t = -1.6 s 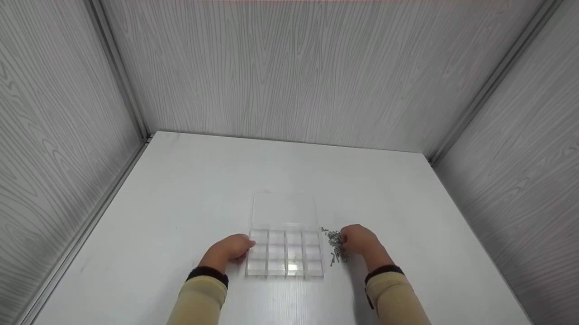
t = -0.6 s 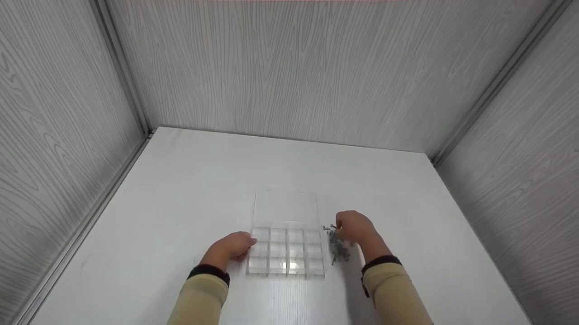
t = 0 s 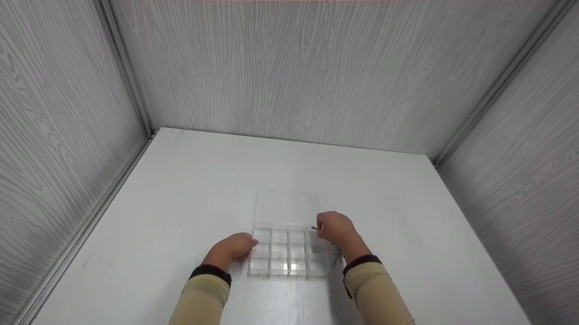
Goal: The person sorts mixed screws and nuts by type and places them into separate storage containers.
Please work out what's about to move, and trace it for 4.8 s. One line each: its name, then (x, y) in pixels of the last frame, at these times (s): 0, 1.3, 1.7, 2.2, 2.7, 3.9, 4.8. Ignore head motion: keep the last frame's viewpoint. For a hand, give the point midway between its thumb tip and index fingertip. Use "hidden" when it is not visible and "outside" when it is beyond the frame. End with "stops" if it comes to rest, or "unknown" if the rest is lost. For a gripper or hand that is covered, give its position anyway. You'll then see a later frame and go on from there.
long silver screw: (315, 228) (315, 242) stops
small metal nut: hidden hidden hidden hidden (331, 233) (315, 252) (315, 252)
right hand: (317, 227) (337, 233) (335, 237) (334, 237) (328, 231) (319, 239) (331, 239)

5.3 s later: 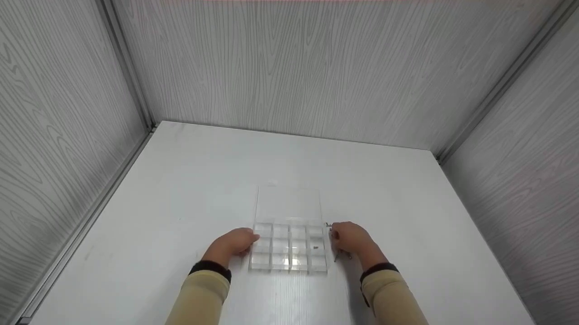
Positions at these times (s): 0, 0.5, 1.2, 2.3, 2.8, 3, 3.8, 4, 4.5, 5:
short silver screw: hidden hidden hidden hidden hidden hidden (338, 225) (332, 225) (310, 231) (299, 241)
right hand: (331, 235) (327, 226) (300, 223) (329, 218) (335, 225) (334, 227) (334, 224) (329, 223) (309, 229) (298, 237)

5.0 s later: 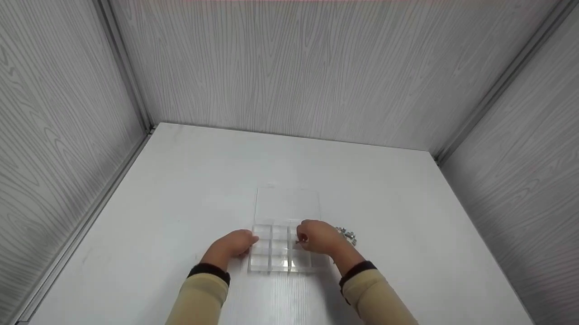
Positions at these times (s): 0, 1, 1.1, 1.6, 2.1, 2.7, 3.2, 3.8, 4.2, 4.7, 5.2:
short silver screw: hidden hidden hidden hidden hidden hidden hidden (345, 237) (338, 231) (312, 234) (302, 239)
right hand: (298, 239) (323, 223) (327, 223) (341, 230) (341, 233) (339, 231) (343, 231) (344, 238) (337, 229) (311, 229) (301, 235)

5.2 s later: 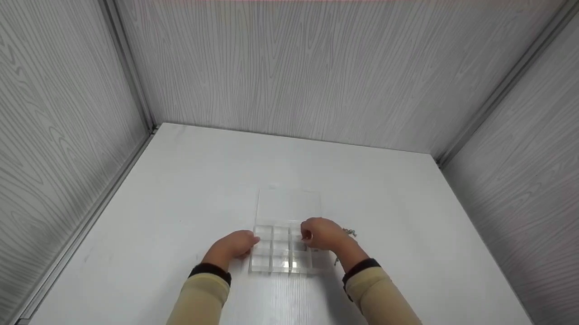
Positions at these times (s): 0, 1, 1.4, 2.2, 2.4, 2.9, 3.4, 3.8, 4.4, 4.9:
short silver screw: hidden hidden hidden (334, 236) (332, 233) (311, 235) (303, 242) (300, 247) stops
right hand: (302, 236) (328, 231) (336, 238) (334, 237) (332, 231) (309, 231) (301, 239) (304, 236) (328, 231) (344, 241)

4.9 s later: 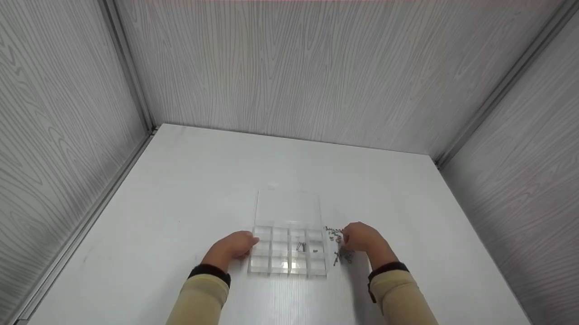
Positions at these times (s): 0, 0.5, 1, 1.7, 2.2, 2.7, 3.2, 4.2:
long silver screw: hidden (344, 243) (343, 240) (318, 231) stops
right hand: (343, 242) (345, 243) (343, 240) (322, 229) (319, 229) (337, 239) (340, 247) (339, 244)

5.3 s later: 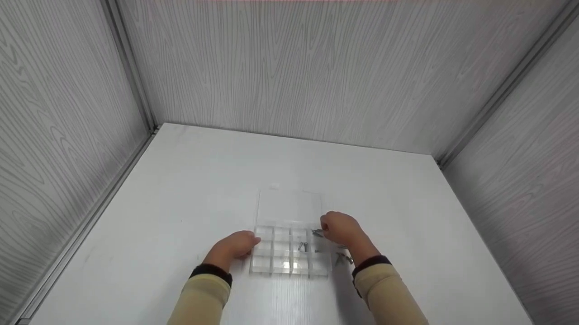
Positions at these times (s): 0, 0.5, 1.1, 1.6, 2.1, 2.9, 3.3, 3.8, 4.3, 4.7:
long silver screw: hidden hidden hidden (345, 240) (343, 239) (321, 231) stops
right hand: (322, 227) (326, 227) (343, 237) (344, 241) (343, 239) (324, 228) (322, 228) (335, 233) (340, 240) (340, 242)

